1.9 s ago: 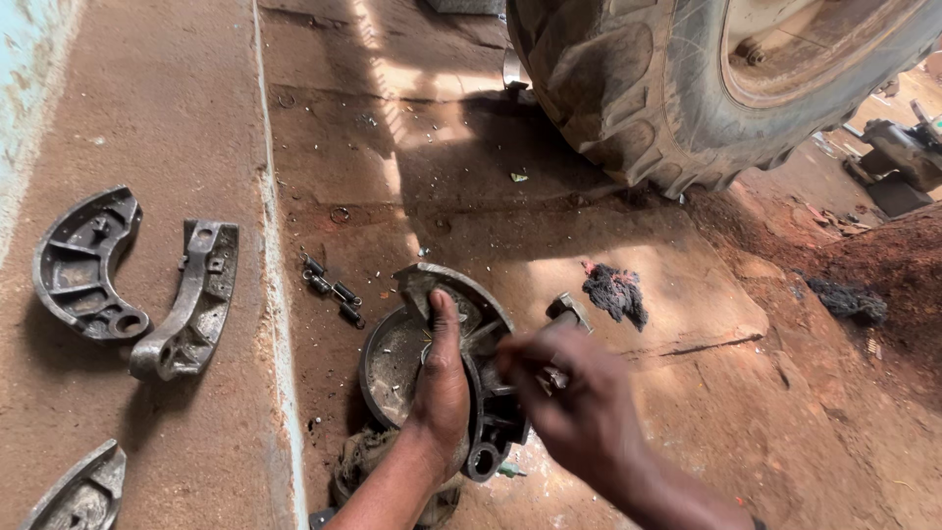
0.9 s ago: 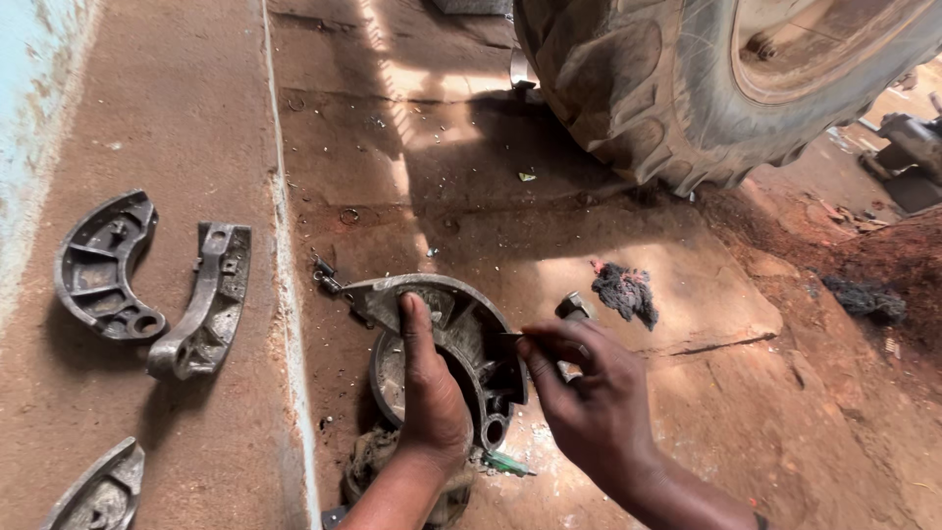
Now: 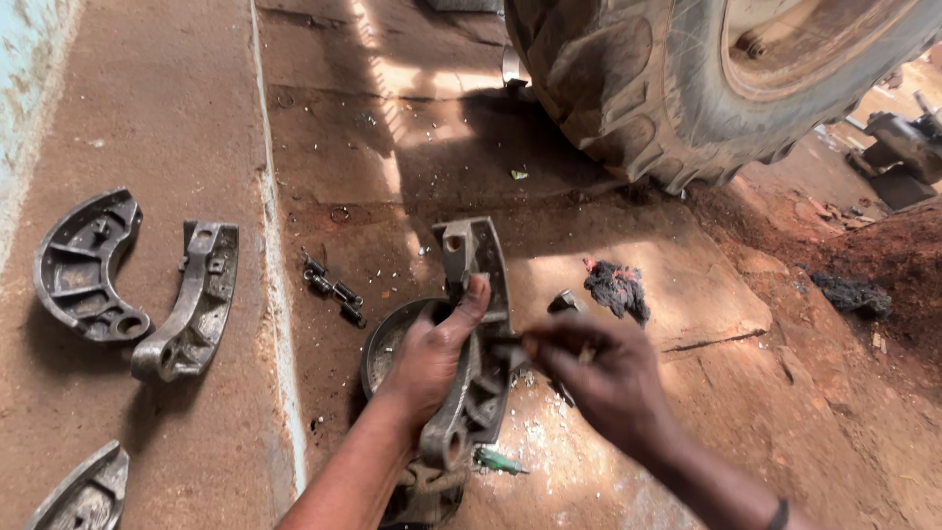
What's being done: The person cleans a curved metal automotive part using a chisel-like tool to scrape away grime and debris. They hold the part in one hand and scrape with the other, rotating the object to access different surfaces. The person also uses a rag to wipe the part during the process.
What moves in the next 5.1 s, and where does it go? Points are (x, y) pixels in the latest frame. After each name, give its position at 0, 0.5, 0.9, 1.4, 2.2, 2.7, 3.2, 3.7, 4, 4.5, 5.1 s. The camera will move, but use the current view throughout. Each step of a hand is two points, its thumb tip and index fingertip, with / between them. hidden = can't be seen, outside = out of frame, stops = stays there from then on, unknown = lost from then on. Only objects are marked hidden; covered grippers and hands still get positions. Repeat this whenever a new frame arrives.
curved metal brake shoe: (478, 346) (474, 347) (474, 347) (467, 344) (478, 353) (476, 350) (492, 372) (492, 369) (485, 367) (491, 363) (490, 356)
flat rusty scraper blade: (527, 342) (540, 350) (512, 343) (481, 349) (526, 325) (500, 373) (542, 327) (532, 367) (526, 376) (535, 360) (522, 372)
left hand: (475, 289)/(495, 342) (464, 286)/(484, 344) (460, 277)/(499, 332) (440, 267)/(494, 298) (458, 272)/(513, 320) (441, 277)/(505, 297) (463, 293)/(515, 314) (462, 287)/(520, 297) (457, 284)/(516, 290) (457, 293)/(516, 300) (451, 293)/(506, 300)
right hand: (539, 350)/(529, 348) (533, 365)/(522, 369) (509, 356)/(507, 354) (500, 390)/(485, 357) (504, 339)/(505, 332) (485, 394)/(485, 377) (532, 342)/(520, 334) (502, 381)/(492, 364) (492, 391)/(487, 377) (505, 370)/(497, 358) (503, 378)/(493, 367)

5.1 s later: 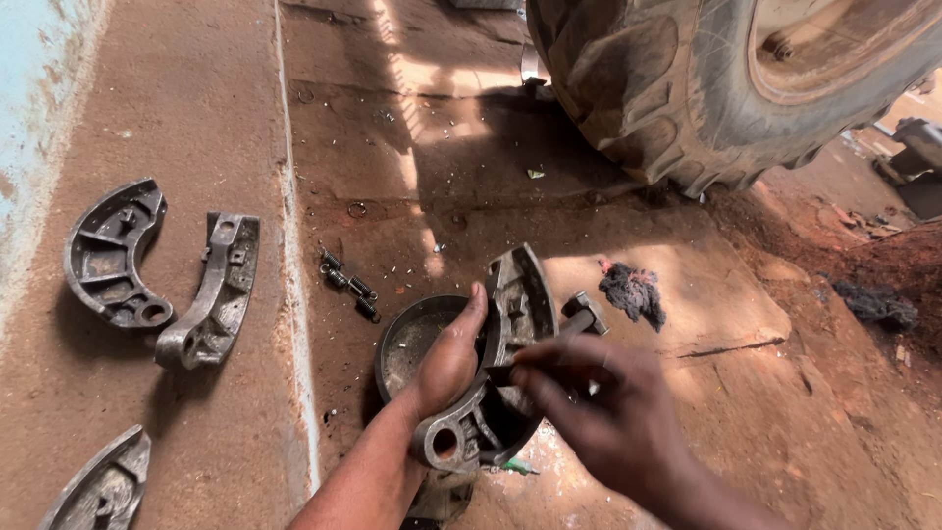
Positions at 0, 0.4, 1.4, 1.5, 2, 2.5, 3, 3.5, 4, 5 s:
curved metal brake shoe: (506, 356) (503, 349) (492, 334) (492, 330) (490, 326) (492, 334) (491, 334) (495, 332) (490, 330) (477, 329)
flat rusty scraper blade: (542, 374) (570, 356) (557, 364) (555, 360) (523, 382) (531, 387) (515, 384) (532, 382) (512, 381) (533, 363)
left hand: (469, 292)/(523, 300) (465, 278)/(534, 316) (458, 284)/(477, 277) (460, 279)/(480, 293) (437, 279)/(443, 275) (450, 275)/(459, 282) (453, 269)/(473, 286) (448, 278)/(459, 281) (445, 276)/(456, 276) (433, 279)/(435, 272)
right hand: (522, 379)/(512, 367) (542, 367)/(538, 354) (531, 369)/(523, 369) (533, 368)/(526, 355) (510, 395)/(505, 381) (516, 396)/(513, 384) (501, 414)/(498, 400) (515, 402)/(509, 390) (509, 398)/(509, 383) (508, 376)/(504, 359)

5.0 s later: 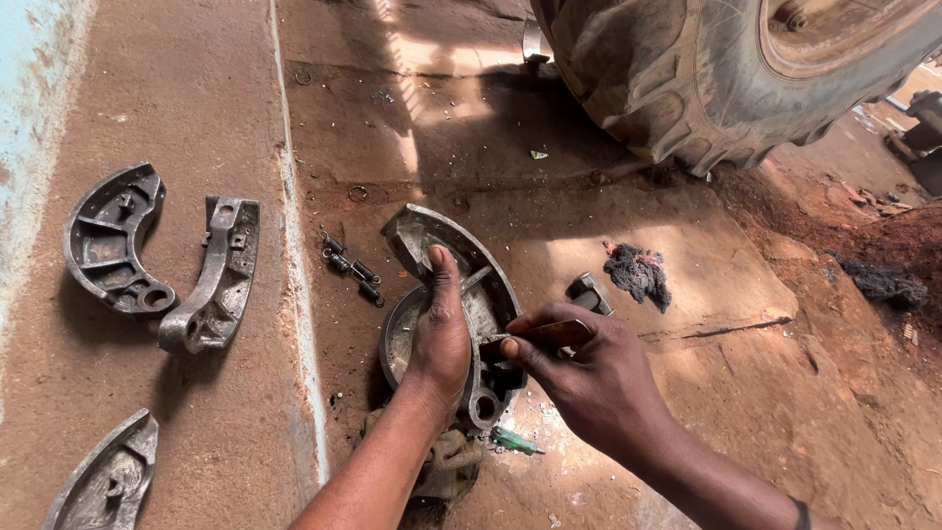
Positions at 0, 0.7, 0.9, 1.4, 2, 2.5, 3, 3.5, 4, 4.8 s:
curved metal brake shoe: (481, 306) (471, 297) (472, 295) (472, 296) (453, 291) (429, 296) (463, 294) (471, 298) (480, 301) (504, 313)
flat rusty scraper blade: (539, 339) (539, 347) (548, 336) (542, 339) (560, 340) (518, 347) (539, 359) (570, 313) (585, 306) (588, 292)
left hand: (436, 255)/(439, 249) (406, 257)/(419, 230) (420, 265)/(442, 238) (440, 253)/(456, 231) (405, 254)/(411, 226) (368, 253)/(391, 271) (441, 235)/(460, 284) (494, 276)/(468, 277) (474, 324)/(470, 284) (472, 299)/(504, 313)
right hand: (514, 352)/(509, 335) (524, 353)/(518, 349) (527, 350)/(516, 339) (538, 353)/(534, 347) (544, 346)/(543, 351) (519, 360)/(522, 353) (539, 371)/(532, 363) (570, 325)/(577, 304) (585, 317)/(577, 307) (563, 310)/(555, 310)

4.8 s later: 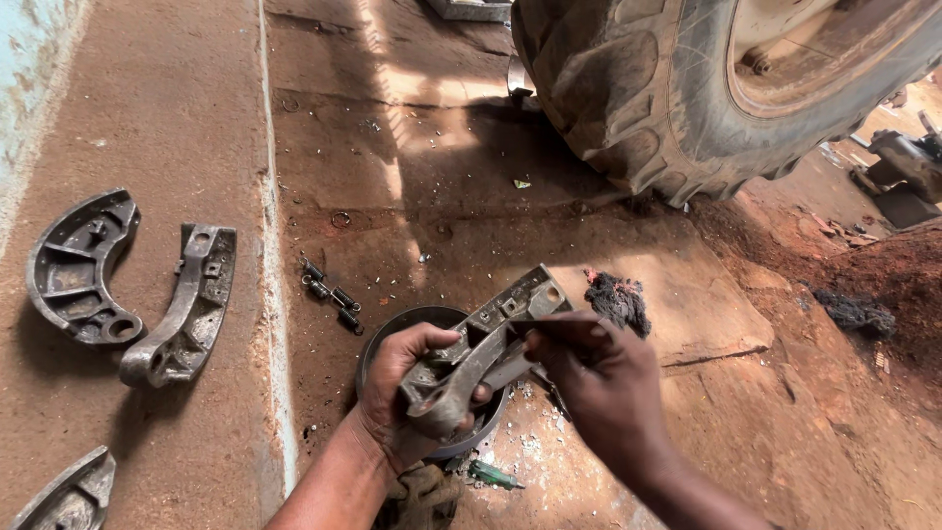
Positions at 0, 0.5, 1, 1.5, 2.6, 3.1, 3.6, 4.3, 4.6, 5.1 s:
flat rusty scraper blade: (562, 328) (521, 350) (532, 336) (518, 362) (510, 373) (494, 408) (509, 399) (580, 340) (579, 336) (532, 371)
left hand: (448, 333)/(480, 348) (436, 337)/(474, 343) (438, 339)/(474, 349) (429, 332)/(478, 343) (432, 322)/(488, 330) (426, 326)/(477, 337) (433, 326)/(479, 343) (437, 326)/(484, 344) (441, 327)/(478, 346) (435, 342)/(485, 348)
right hand: (537, 346)/(530, 345) (490, 374)/(482, 375) (515, 352)/(503, 354) (493, 389)/(479, 378) (470, 395)/(461, 385) (470, 417)/(467, 392) (491, 406)/(481, 390) (539, 336)/(531, 333) (547, 344)/(540, 331) (509, 378)/(504, 365)

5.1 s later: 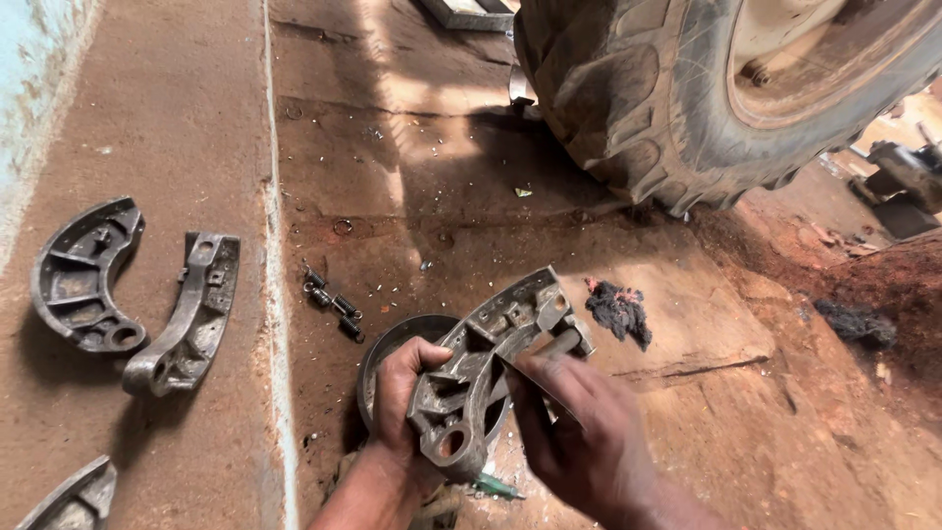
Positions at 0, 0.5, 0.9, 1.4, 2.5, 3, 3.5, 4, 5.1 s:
flat rusty scraper blade: (537, 380) (574, 336) (565, 354) (541, 374) (586, 339) (592, 332) (583, 341) (564, 370) (555, 364)
right hand: (514, 387)/(510, 374) (540, 343)/(539, 335) (535, 350)/(518, 351) (514, 389)/(502, 403) (553, 360)/(535, 366) (557, 348)/(546, 369) (542, 361)/(520, 375) (525, 387)/(511, 383) (521, 382)/(510, 395)

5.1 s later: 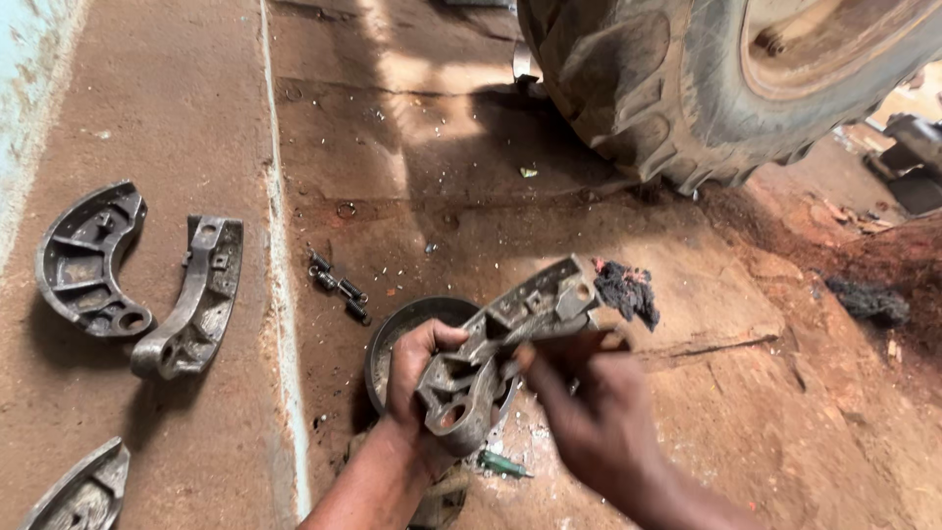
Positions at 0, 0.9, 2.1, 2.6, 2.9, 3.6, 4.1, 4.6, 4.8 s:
curved metal brake shoe: (497, 343) (498, 336) (507, 348) (509, 352) (504, 355) (520, 395) (497, 367) (533, 363) (509, 359)
flat rusty scraper blade: (562, 344) (532, 381) (548, 360) (556, 378) (593, 353) (582, 317) (605, 300) (640, 324) (614, 330)
left hand: (459, 328)/(513, 338) (447, 326)/(503, 331) (468, 328)/(523, 354) (461, 336)/(507, 351) (465, 337)/(510, 344) (491, 336)/(522, 329) (413, 297)/(476, 298) (503, 326)/(545, 347) (456, 299)/(505, 307)
right hand: (528, 364)/(517, 377) (500, 415)/(484, 430) (509, 384)/(497, 400) (522, 401)/(507, 407) (564, 360)/(548, 362) (550, 333)/(535, 326) (584, 309)/(563, 326) (613, 322)/(594, 342) (579, 335)/(560, 348)

